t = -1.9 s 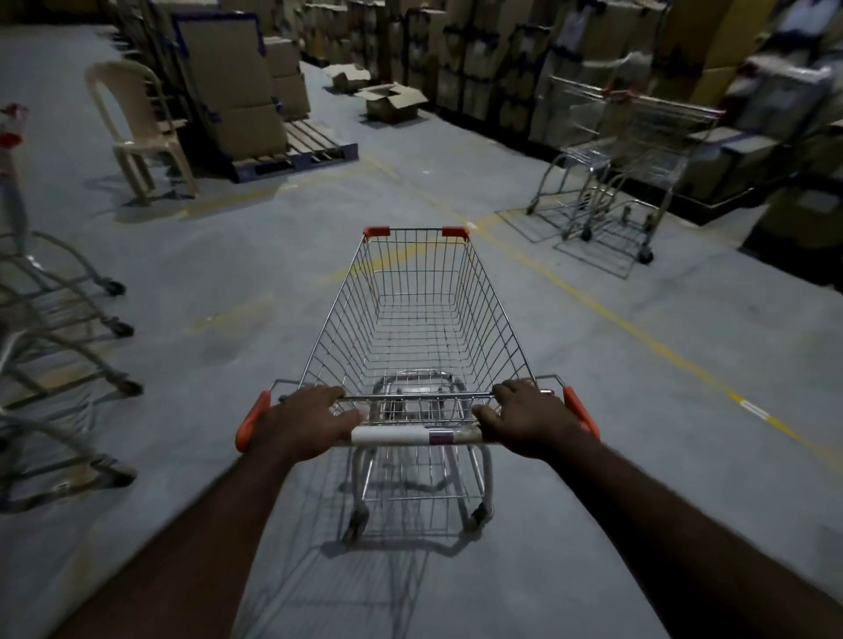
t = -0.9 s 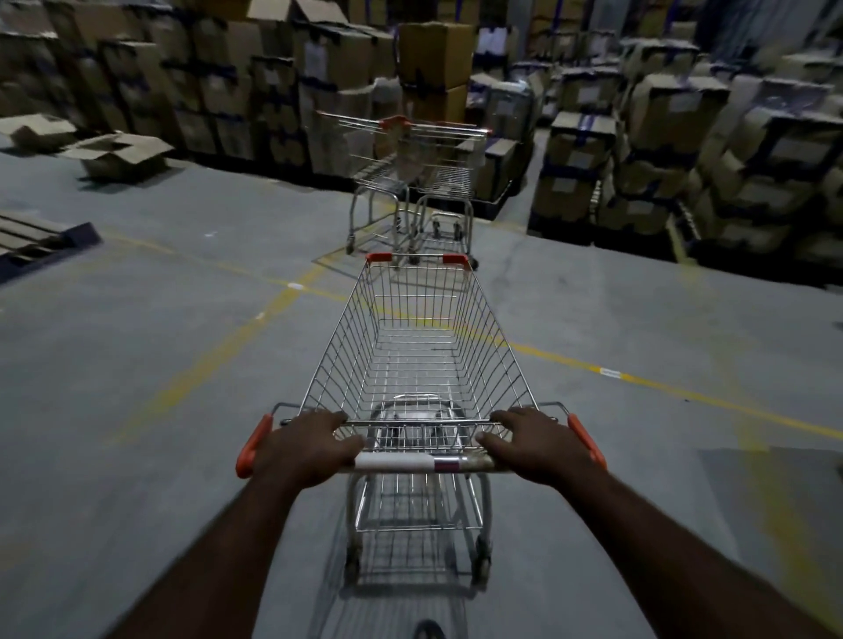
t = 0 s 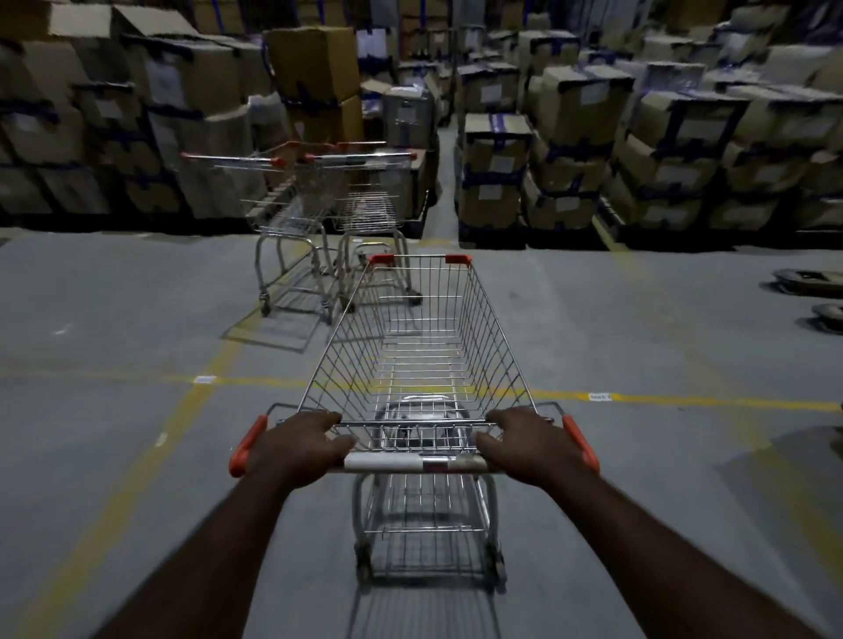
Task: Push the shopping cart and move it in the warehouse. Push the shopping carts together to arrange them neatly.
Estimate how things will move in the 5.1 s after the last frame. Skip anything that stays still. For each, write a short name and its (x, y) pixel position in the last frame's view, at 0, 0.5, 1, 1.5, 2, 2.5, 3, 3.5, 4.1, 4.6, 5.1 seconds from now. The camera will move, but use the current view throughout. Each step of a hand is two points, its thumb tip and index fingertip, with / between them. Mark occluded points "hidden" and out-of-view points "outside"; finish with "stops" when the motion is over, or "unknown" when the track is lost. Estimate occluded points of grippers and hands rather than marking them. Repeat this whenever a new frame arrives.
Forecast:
shopping cart with white-labelled handle: (421, 382) (409, 293) (434, 226) (440, 188) (437, 165) (441, 150) (444, 144) (445, 145) (447, 135) hidden hidden
left hand: (354, 433)/(340, 409) (355, 320)/(353, 313) (392, 241)/(388, 242) (407, 198)/(406, 202) (426, 171)/(418, 181) (441, 157)/(429, 164) (453, 152)/(435, 160) (451, 151)/(437, 159) (419, 146)/(412, 149) (307, 168)/(283, 159) (164, 213)/(97, 193)
right hand: (474, 432)/(485, 411) (435, 330)/(452, 330) (451, 245)/(464, 254) (458, 204)/(469, 210) (474, 178)/(477, 181) (481, 159)/(482, 162) (483, 148)/(483, 151) (485, 147)/(486, 153) (430, 139)/(431, 142) (314, 148)/(299, 140) (172, 161)/(119, 140)

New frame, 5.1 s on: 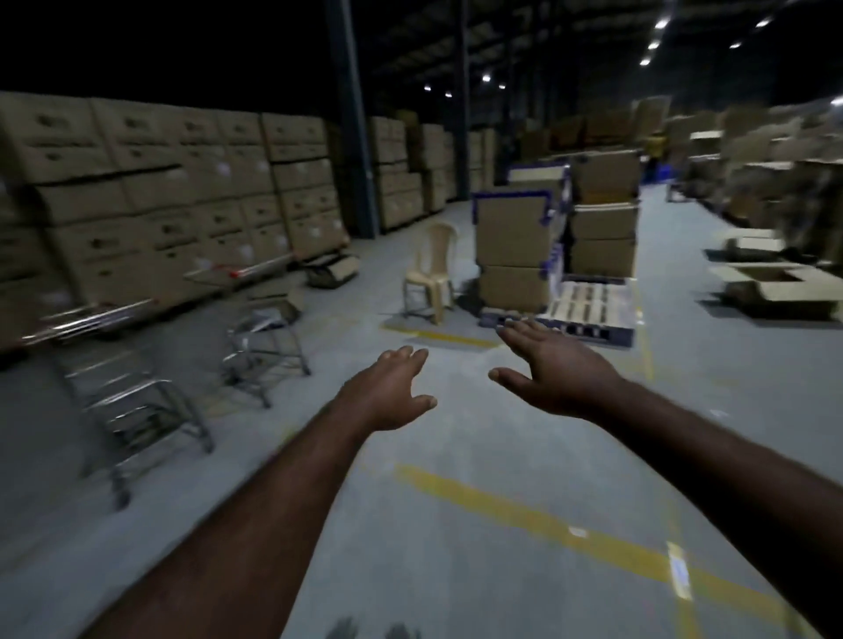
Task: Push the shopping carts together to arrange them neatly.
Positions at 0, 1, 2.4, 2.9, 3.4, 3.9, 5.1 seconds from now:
shopping cart with one red front corner: (257, 323) (257, 323) (257, 323) (247, 255) (254, 259) (271, 259) (333, 254)
left hand: (434, 395)/(423, 342) (205, 296)/(194, 272) (261, 252)/(255, 247) (259, 260)/(251, 269) (262, 274)/(247, 271) (287, 271)/(270, 270) (359, 256)/(347, 262)
right hand: (490, 366)/(497, 317) (223, 271)/(227, 249) (265, 241)/(265, 233) (266, 257)/(265, 255) (273, 267)/(266, 266) (295, 267)/(281, 265) (350, 258)/(335, 262)

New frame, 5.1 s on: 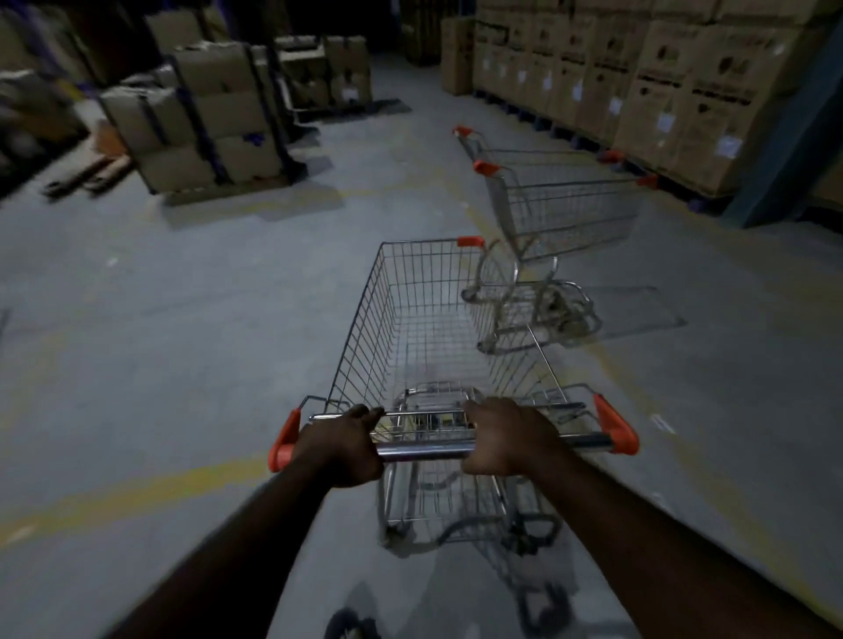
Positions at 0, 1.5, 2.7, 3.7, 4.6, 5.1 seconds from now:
shopping cart with one red front corner: (437, 366) (259, 334) (193, 218) (138, 160) (82, 129) (38, 123)
left hand: (381, 464)/(383, 401) (245, 398)/(222, 395) (194, 245)/(180, 268) (147, 186)/(136, 200) (91, 151)/(85, 164) (51, 141)/(45, 152)
right hand: (458, 467)/(465, 405) (299, 368)/(327, 350) (229, 230)/(245, 233) (170, 170)/(178, 175) (112, 141)/(120, 148) (72, 133)/(75, 136)

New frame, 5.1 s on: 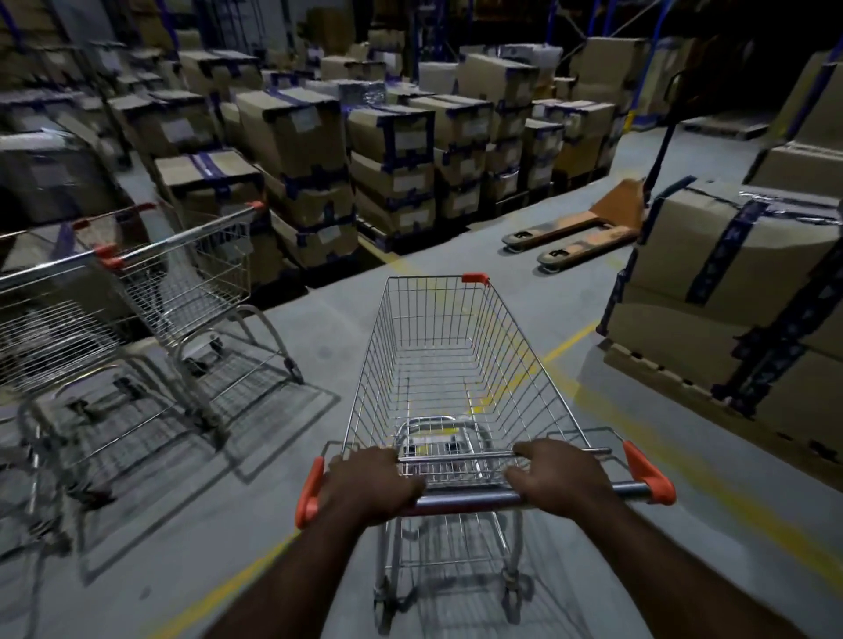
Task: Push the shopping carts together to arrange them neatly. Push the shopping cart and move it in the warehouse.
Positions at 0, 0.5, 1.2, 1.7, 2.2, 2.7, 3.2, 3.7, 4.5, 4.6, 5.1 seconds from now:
shopping cart with one red front corner: (445, 402) (427, 264) (370, 194) (354, 174) (354, 167) (360, 160) (337, 176) hidden hidden hidden hidden
left hand: (422, 478)/(401, 467) (413, 318)/(392, 326) (354, 237)/(341, 246) (328, 211)/(322, 219) (319, 211)/(315, 216) (319, 205)/(305, 202) (253, 242)/(221, 238) (206, 488)/(107, 571) unknown
right hand: (504, 466)/(512, 445) (462, 306)/(466, 305) (389, 227)/(398, 235) (366, 209)/(373, 215) (359, 206)/(362, 210) (330, 204)/(328, 206) (257, 235)/(231, 226) (230, 418)/(114, 453) unknown

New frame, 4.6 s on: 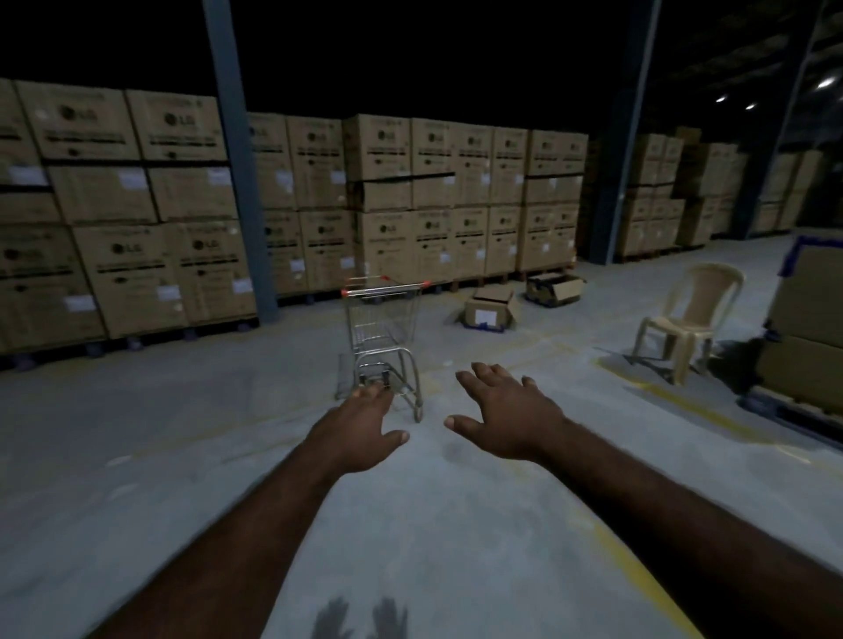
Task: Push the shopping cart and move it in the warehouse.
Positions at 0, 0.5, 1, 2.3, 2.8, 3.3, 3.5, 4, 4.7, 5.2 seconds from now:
shopping cart with chrome handle and two red front corners: (382, 324) (382, 324) (382, 324) (373, 321) (359, 327) (328, 341) (309, 354) (259, 386) (184, 442) (139, 475)
left hand: (407, 428)/(392, 383) (382, 327)/(376, 309) (393, 291)/(382, 281) (378, 283)/(364, 291) (392, 281)/(374, 292) (387, 285)/(365, 305) (371, 299)/(352, 313) (342, 315)/(322, 339) (284, 346)/(273, 372) (246, 360)/(241, 386)
right hand: (445, 415)/(459, 365) (397, 317)/(405, 294) (404, 284)/(409, 270) (388, 285)/(389, 287) (401, 291)/(405, 295) (391, 286)/(382, 295) (379, 289)/(369, 301) (344, 308)/(330, 320) (284, 330)/(264, 341) (233, 344)/(218, 360)

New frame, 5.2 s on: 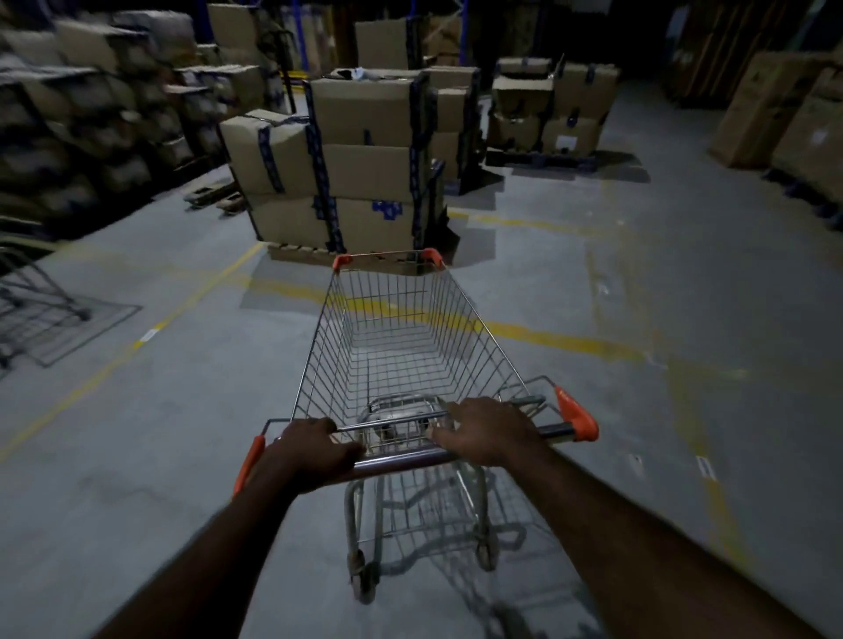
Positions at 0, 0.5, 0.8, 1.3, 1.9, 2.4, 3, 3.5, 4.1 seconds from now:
shopping cart with chrome handle and two red front corners: (402, 375) (368, 318) (338, 283) (313, 237) (287, 198) (245, 179) (206, 156) (174, 140) (128, 132)
left hand: (363, 445)/(334, 435) (360, 377)/(333, 391) (336, 332)/(320, 347) (300, 267)/(295, 280) (269, 222)/(270, 233) (234, 200)/(234, 209) (224, 167)/(203, 182) (193, 165)/(177, 171) (148, 149)/(137, 158)
right hand: (426, 430)/(450, 423) (405, 351)/(419, 348) (385, 305)/(387, 294) (352, 251)/(354, 250) (319, 211)/(317, 213) (275, 185)/(275, 190) (230, 165)/(232, 172) (201, 144)/(210, 160) (156, 136)/(170, 145)

